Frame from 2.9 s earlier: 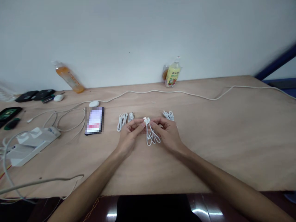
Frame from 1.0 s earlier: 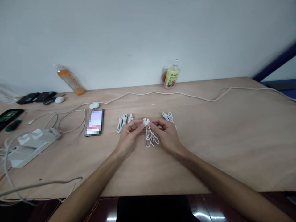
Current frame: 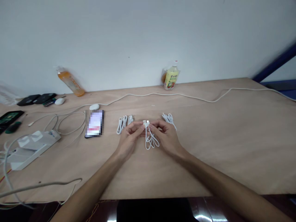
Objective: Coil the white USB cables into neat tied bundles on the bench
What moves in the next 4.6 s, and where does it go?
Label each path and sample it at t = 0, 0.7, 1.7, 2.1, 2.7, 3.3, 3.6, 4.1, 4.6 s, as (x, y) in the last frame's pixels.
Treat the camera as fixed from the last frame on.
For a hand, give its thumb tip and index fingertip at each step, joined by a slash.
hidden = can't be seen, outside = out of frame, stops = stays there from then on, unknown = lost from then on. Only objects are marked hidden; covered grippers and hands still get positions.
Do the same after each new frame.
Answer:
white USB cable: (151, 138) (150, 135) (149, 137) (151, 133) (147, 134) (145, 133) (145, 135) (149, 129) (151, 129)
left hand: (148, 126)/(145, 125) (146, 124)/(143, 122) (143, 126)/(143, 133) (148, 126)/(140, 129) (144, 121)/(138, 126) (142, 120)/(136, 126) (142, 120)/(136, 126) (142, 121)/(143, 123) (141, 121)/(146, 126)
right hand: (147, 125)/(146, 128) (156, 121)/(157, 121) (154, 125)/(154, 127) (155, 120)/(155, 124) (151, 122)/(153, 126) (146, 127)/(144, 128) (146, 126)/(141, 127) (158, 119)/(150, 116) (156, 121)/(149, 134)

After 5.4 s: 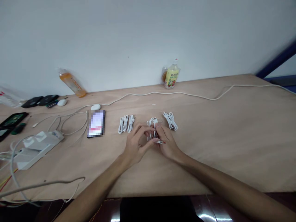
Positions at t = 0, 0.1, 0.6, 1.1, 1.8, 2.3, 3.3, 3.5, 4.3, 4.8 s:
left hand: (157, 138)/(156, 132) (159, 142)/(158, 133) (154, 130)/(153, 132) (152, 127)/(148, 126) (154, 128)/(149, 128) (151, 124)/(150, 129) (145, 122)/(152, 123) (147, 122)/(152, 122) (146, 122)/(147, 132) (149, 124)/(148, 123)
right hand: (154, 122)/(153, 134) (154, 122)/(153, 134) (157, 119)/(148, 123) (152, 121)/(141, 122) (152, 122)/(146, 132) (151, 122)/(149, 134) (150, 121)/(145, 124) (151, 121)/(145, 123) (148, 124)/(146, 129) (149, 123)/(150, 128)

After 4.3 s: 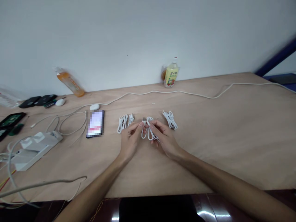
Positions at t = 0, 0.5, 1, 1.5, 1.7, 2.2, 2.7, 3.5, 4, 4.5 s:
left hand: (146, 122)/(147, 132) (149, 124)/(148, 123) (149, 125)/(149, 123) (150, 125)/(149, 123) (149, 125)/(148, 123) (150, 125)/(151, 125) (150, 125)/(150, 126) (148, 124)/(148, 123) (148, 124)/(148, 123) (157, 131)/(149, 129)
right hand: (148, 124)/(146, 129) (149, 124)/(150, 128) (148, 124)/(151, 129) (148, 125)/(151, 129) (149, 125)/(150, 129) (149, 124)/(150, 129) (148, 124)/(150, 129) (151, 122)/(152, 127) (153, 121)/(153, 126) (151, 123)/(150, 123)

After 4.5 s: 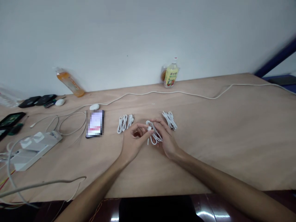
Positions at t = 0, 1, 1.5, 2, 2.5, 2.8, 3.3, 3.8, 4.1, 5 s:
white USB cable: (154, 134) (159, 134) (167, 130) (157, 136) (153, 135) (154, 134) (154, 134) (150, 140) (152, 135) (151, 134)
left hand: (156, 131)/(149, 129) (145, 124)/(142, 123) (160, 135)/(160, 143) (160, 135)/(159, 141) (154, 128)/(152, 137) (153, 129)/(149, 139) (155, 130)/(147, 145) (153, 129)/(149, 144) (150, 130)/(152, 138) (150, 131)/(151, 137)
right hand: (151, 123)/(150, 123) (150, 123)/(146, 134) (156, 119)/(153, 136) (147, 126)/(145, 130) (150, 127)/(153, 135) (151, 128)/(153, 134) (151, 124)/(154, 136) (150, 127)/(154, 138) stops

